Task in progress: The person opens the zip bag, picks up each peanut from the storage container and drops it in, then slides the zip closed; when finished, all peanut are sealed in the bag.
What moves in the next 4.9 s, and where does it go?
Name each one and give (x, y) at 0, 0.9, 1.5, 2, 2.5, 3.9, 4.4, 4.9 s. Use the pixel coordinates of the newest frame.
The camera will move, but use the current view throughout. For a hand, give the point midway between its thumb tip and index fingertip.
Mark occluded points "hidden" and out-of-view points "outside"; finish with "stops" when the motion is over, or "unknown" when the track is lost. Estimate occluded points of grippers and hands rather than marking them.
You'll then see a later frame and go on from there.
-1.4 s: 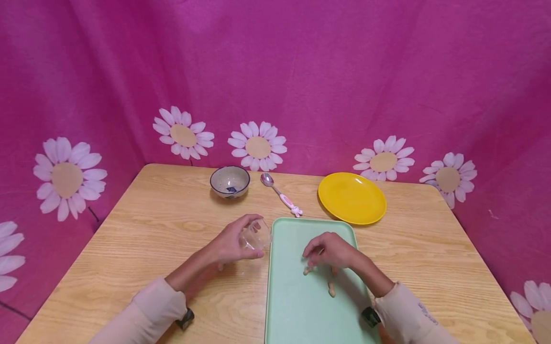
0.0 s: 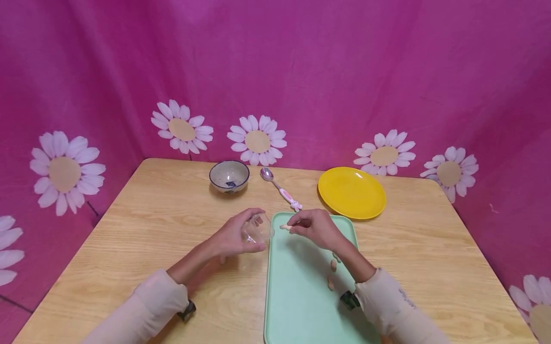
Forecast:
peanut in shell: (337, 257) (337, 257) (337, 257) (337, 257) (339, 256) (271, 223) hidden hidden
right hand: (291, 226) (280, 220) (315, 228) (332, 241) (334, 248) (277, 218) (275, 219) (305, 227)

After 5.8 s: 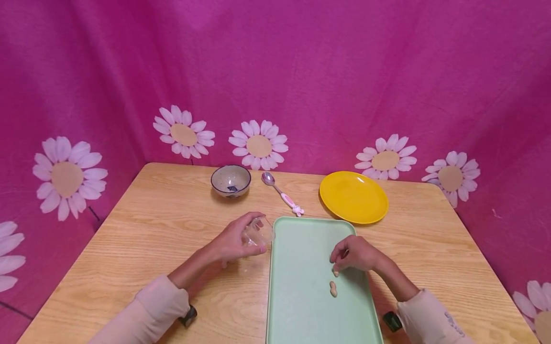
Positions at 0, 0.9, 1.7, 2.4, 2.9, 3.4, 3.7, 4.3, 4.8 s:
peanut in shell: (336, 270) (311, 238) (266, 228) hidden hidden hidden hidden hidden hidden
peanut in shell: (333, 289) (333, 289) (333, 289) (333, 289) (333, 289) (332, 289) (332, 287) (300, 245) (269, 231)
right hand: (333, 261) (313, 235) (273, 224) (298, 233) (322, 261) (329, 279) (328, 276) (304, 240) (276, 225)

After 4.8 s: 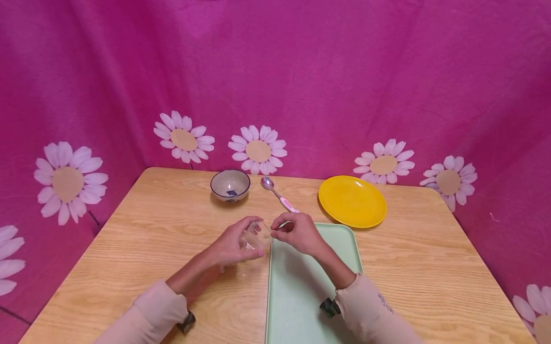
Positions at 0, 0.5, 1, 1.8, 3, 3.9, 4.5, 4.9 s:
clear zip bag: (253, 245) (252, 244) (252, 244) (251, 256) (244, 253) (246, 254) (248, 258) (250, 262)
left hand: (267, 231) (268, 231) (265, 228) (244, 227) (236, 223) (242, 224) (248, 231) (249, 234)
right hand: (275, 229) (268, 232) (267, 242) (271, 229) (263, 226) (258, 227) (253, 231) (253, 233)

